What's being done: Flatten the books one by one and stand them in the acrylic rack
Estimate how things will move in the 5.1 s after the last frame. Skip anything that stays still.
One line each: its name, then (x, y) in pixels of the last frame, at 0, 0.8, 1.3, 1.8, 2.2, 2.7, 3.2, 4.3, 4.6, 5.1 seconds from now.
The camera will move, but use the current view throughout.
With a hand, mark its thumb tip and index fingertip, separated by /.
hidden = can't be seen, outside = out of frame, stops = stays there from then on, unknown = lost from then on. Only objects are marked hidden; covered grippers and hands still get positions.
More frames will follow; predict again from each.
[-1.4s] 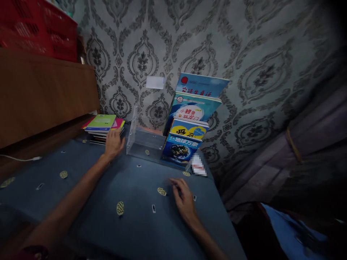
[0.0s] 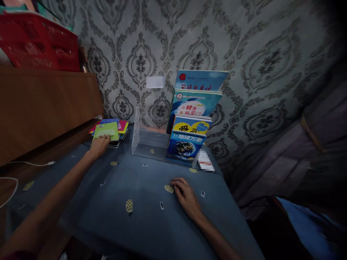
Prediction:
green paperback with a girl on the front cover: (106, 131) (118, 167) (123, 181) (149, 189) (164, 190) stops
left hand: (106, 141)/(110, 137) (112, 156)/(112, 151) (120, 167)/(121, 160) (147, 172)/(149, 165) (157, 169)/(160, 164) (149, 167)/(155, 168) (157, 170)/(165, 170) (169, 175)/(178, 173) (169, 175)/(179, 174) (170, 176)/(180, 176)
right hand: (175, 185)/(168, 185) (175, 186)/(168, 186) (174, 186)/(167, 186) (176, 185)/(168, 182) (178, 185)/(172, 180) (170, 185)/(169, 175) (170, 184)/(168, 175) (180, 179)/(179, 164) (180, 180)/(177, 164) (182, 180)/(176, 168)

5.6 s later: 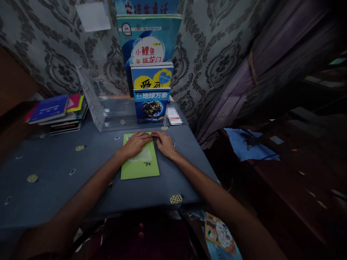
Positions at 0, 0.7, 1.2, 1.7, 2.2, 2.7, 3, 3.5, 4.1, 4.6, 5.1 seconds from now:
green paperback with a girl on the front cover: (139, 154) (139, 153) (139, 154) (139, 153) (140, 152) (138, 145) stops
left hand: (144, 142)/(155, 140) (145, 148)/(155, 145) (145, 148)/(156, 147) (144, 145)/(155, 145) (153, 183)/(158, 156) (151, 167)/(156, 150) (150, 158)/(154, 143) (152, 148)/(153, 137) (152, 146)/(153, 137) (150, 145)/(154, 141) (149, 149)/(155, 146)
right hand: (158, 140)/(149, 132) (158, 143)/(147, 137) (160, 146)/(147, 139) (157, 144)/(147, 136) (156, 144)/(147, 136) (154, 138)/(146, 131) (153, 137)/(146, 131) (152, 136)/(145, 130) (154, 137)/(145, 131) (153, 139)/(145, 134) (157, 141)/(146, 138)

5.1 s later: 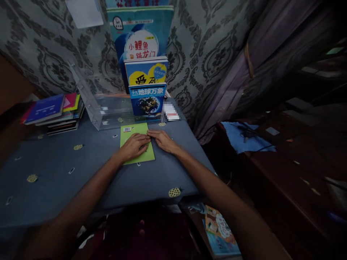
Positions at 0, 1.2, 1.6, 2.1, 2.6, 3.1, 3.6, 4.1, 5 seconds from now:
green paperback with a girl on the front cover: (137, 142) (136, 141) (136, 142) (136, 142) (136, 142) (135, 143) (135, 142) (135, 143) (137, 175)
left hand: (147, 145)/(153, 142) (149, 152)/(154, 150) (150, 152)/(154, 150) (148, 158)/(154, 153) (149, 163)/(155, 159) (148, 167)/(155, 161) (140, 170)/(149, 162) (120, 174)/(129, 165) (116, 218)/(127, 205)
right hand: (155, 138)/(144, 134) (157, 144)/(144, 141) (157, 145)/(145, 140) (158, 150)/(146, 144) (157, 152)/(146, 149) (159, 158)/(147, 153) (160, 160)/(148, 155) (160, 161)/(149, 157) (166, 209)/(153, 198)

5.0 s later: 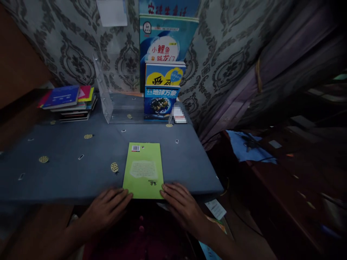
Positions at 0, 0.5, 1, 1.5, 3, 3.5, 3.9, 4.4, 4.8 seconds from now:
green paperback with a girl on the front cover: (144, 168) (143, 166) (145, 139) (145, 147) stops
left hand: (122, 204)/(133, 194) (123, 189)/(131, 173) (125, 129)/(129, 135) (131, 131)/(132, 129) (145, 135)/(148, 132) (151, 134)/(155, 131) stops
right hand: (168, 202)/(159, 190) (167, 189)/(158, 180) (162, 143)/(160, 146) (157, 139)/(157, 139) (153, 140)/(150, 133) (154, 135)/(151, 128) stops

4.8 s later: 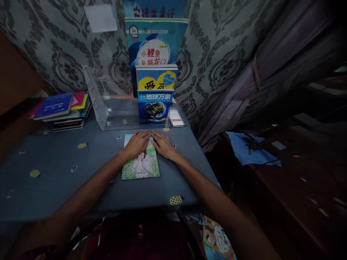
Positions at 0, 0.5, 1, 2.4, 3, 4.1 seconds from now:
left hand: (148, 140)/(152, 135) (151, 142)/(154, 135) (151, 142)/(155, 138) (151, 143)/(155, 140) (150, 144)/(155, 140) (151, 156)/(157, 152)
right hand: (152, 141)/(149, 134) (153, 144)/(150, 136) (154, 150)/(149, 144) (153, 177)/(150, 157) (151, 170)/(148, 152) (151, 169)/(150, 160)

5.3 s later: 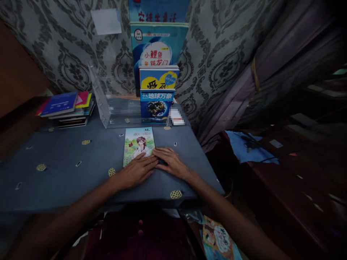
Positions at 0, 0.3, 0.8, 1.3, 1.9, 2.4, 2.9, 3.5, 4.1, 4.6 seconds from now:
left hand: (153, 172)/(160, 163) (143, 176)/(151, 166) (122, 177)/(130, 169) (139, 150)/(141, 149) (153, 142)/(148, 136) (152, 137)/(148, 141) (150, 140)/(147, 141) (141, 138)/(142, 133) (142, 136)/(141, 130) (143, 139)/(147, 134)
right hand: (154, 165)/(150, 153) (155, 165)/(149, 157) (154, 167)/(148, 160) (147, 166)/(141, 161) (158, 138)/(150, 133) (160, 136)/(155, 126) (157, 138)/(151, 132) (148, 136)/(146, 131) (147, 133)/(147, 127) (148, 132)/(148, 126)

